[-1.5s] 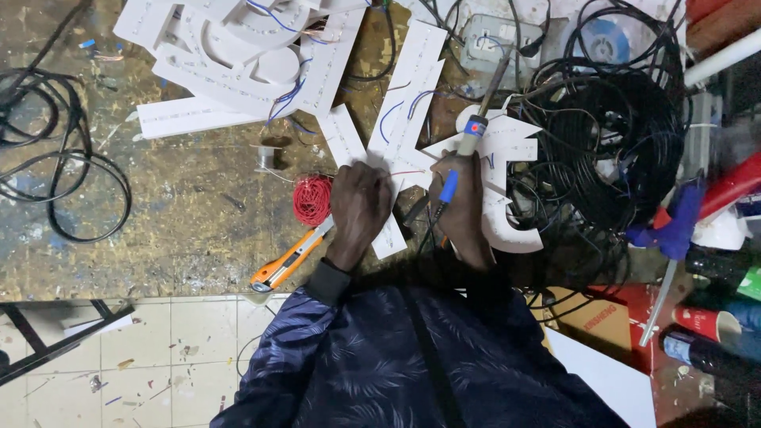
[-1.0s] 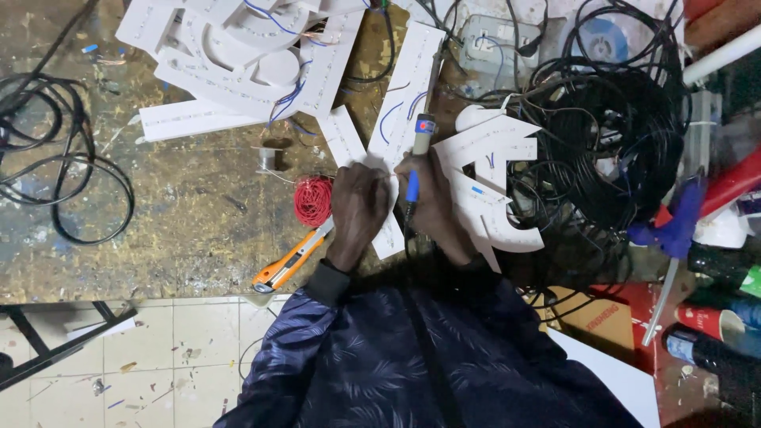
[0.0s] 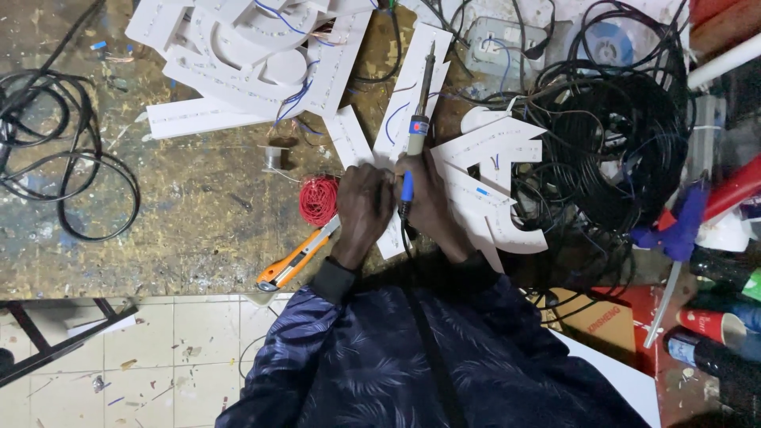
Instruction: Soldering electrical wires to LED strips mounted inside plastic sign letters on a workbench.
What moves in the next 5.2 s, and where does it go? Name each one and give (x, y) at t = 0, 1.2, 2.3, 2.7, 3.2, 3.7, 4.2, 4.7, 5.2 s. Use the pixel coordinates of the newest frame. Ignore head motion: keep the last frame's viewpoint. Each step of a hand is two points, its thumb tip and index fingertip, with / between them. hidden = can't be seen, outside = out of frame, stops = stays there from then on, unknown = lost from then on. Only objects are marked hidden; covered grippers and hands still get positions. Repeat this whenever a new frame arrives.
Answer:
blue and grey soldering iron: (417, 133) (415, 133) (461, 184) (470, 204) stops
right hand: (397, 176)/(398, 171) (397, 180)/(395, 169) (487, 200)/(474, 182) (500, 213)/(488, 202) (494, 211)/(478, 206) (496, 210)/(480, 204) stops

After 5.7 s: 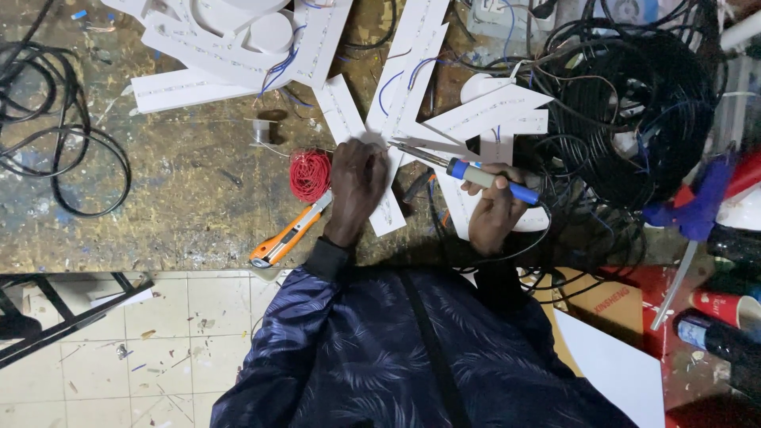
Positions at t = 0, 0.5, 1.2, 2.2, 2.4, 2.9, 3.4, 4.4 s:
blue and grey soldering iron: (466, 171) (465, 166) (466, 157) (432, 148) (417, 158) (497, 156) (474, 151) (471, 150)
orange utility knife: (288, 237) (288, 237) (288, 237) (318, 225) (358, 192) (442, 173) (435, 171) (432, 170)
short thin red wire: (402, 140) (399, 138) (403, 145) (376, 159) (376, 159) (398, 144) (392, 146) (390, 147)
left hand: (380, 156)/(379, 155) (383, 156)/(382, 156) (382, 155)/(382, 155) (329, 223)/(309, 205) (357, 184)/(335, 174) (386, 153)/(379, 143) (380, 148)/(383, 151) (383, 147)/(386, 149)
right hand: (503, 178)/(487, 175) (502, 175)/(486, 171) (498, 173)/(486, 157) (416, 201)/(414, 187) (369, 223)/(393, 204) (454, 197)/(466, 193) (448, 194)/(452, 188) (446, 193)/(451, 185)

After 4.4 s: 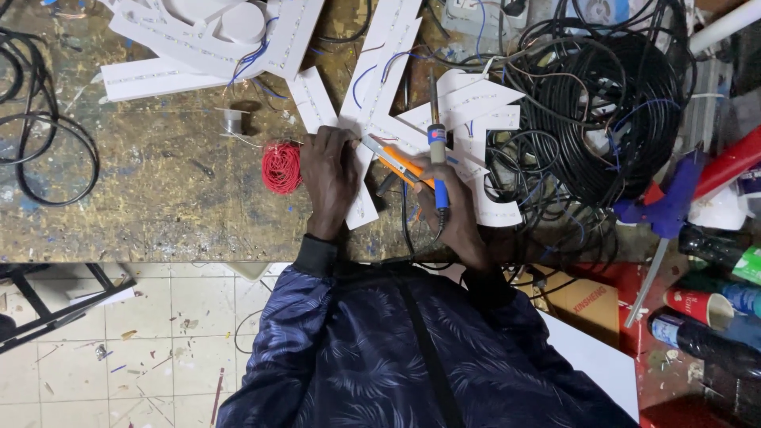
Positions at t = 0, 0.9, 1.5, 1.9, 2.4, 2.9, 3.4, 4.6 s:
blue and grey soldering iron: (438, 143) (440, 141) (347, 129) (330, 128) (339, 133) (346, 135) (419, 116) (485, 158)
orange utility knife: (401, 163) (397, 158) (308, 180) (300, 164) stops
short thin red wire: (360, 139) hidden hidden (314, 178) (321, 179) (329, 181) (365, 141) (389, 135)
left hand: (353, 139)/(356, 142) (326, 146)/(327, 148) (296, 167)/(295, 168) (307, 177)/(310, 176) (316, 183)/(317, 182) (326, 185)/(327, 186) (323, 179)/(325, 180) (389, 132)/(392, 132)
right hand: (413, 185)/(418, 177) (411, 187)/(419, 179) (325, 181)/(330, 184) (319, 179)/(317, 181) (329, 179)/(321, 181) (331, 183)/(330, 185) (391, 148)/(394, 155) (509, 179)/(505, 163)

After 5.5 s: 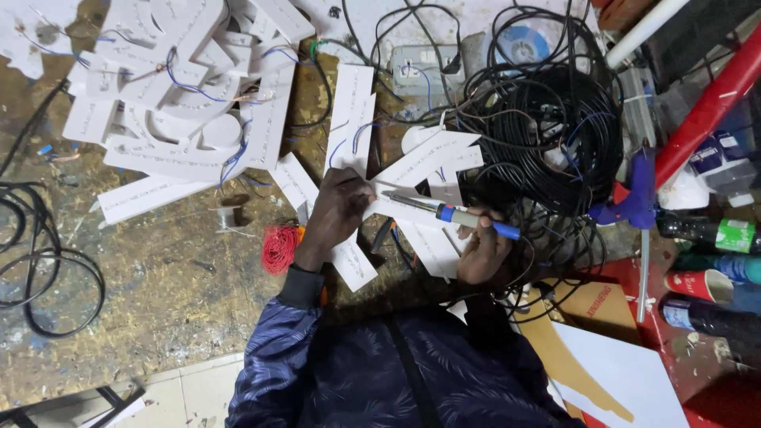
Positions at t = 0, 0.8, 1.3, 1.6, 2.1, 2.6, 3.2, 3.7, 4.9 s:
left hand: (377, 198)/(373, 201) (361, 197)/(365, 196) (365, 198)/(367, 197) stops

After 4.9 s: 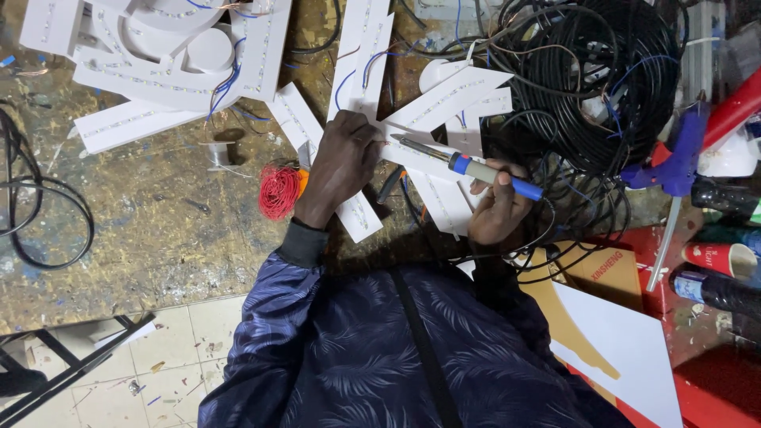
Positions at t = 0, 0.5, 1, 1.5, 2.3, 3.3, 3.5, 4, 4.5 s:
blue and grey soldering iron: (467, 166) (469, 167) (474, 141) (457, 129) (419, 111) (347, 112) stops
short thin red wire: (383, 143) (384, 142) (368, 146) (364, 145) (364, 145) hidden hidden hidden hidden
left hand: (381, 142)/(379, 143) (383, 141)/(380, 143) (349, 156)/(351, 153) (338, 153)/(338, 151) (341, 156)/(339, 153) (342, 159)/(339, 155) (343, 159)/(341, 155) (350, 171)/(345, 162) (351, 169)/(347, 160)
right hand: (506, 176)/(493, 163) (509, 178)/(494, 166) (474, 183)/(473, 166) (440, 174)/(429, 170) (397, 149)/(391, 153) (348, 152)/(337, 150) (350, 153)/(339, 152) (353, 161)/(338, 154) (347, 163)/(339, 159)

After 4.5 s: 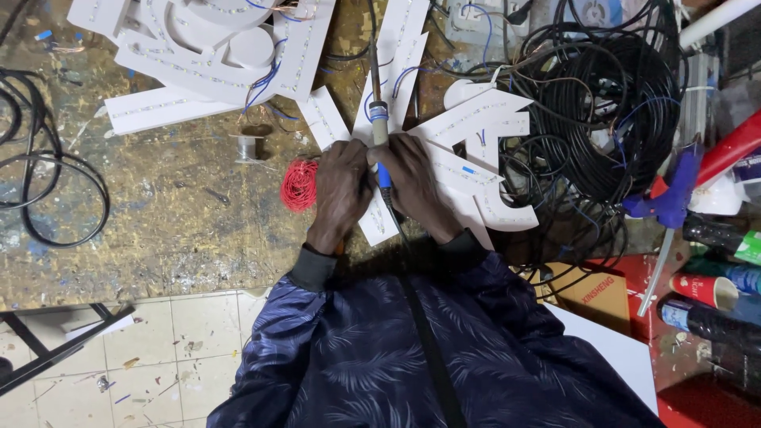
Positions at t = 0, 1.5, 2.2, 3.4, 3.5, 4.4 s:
blue and grey soldering iron: (379, 121) (405, 124) (435, 176) (384, 142) (388, 143) (442, 186)
right hand: (374, 168)/(369, 163) (393, 162)/(384, 153) (443, 193)/(455, 174) (377, 182)/(373, 174) (381, 199)/(376, 175) (466, 194)/(458, 185)

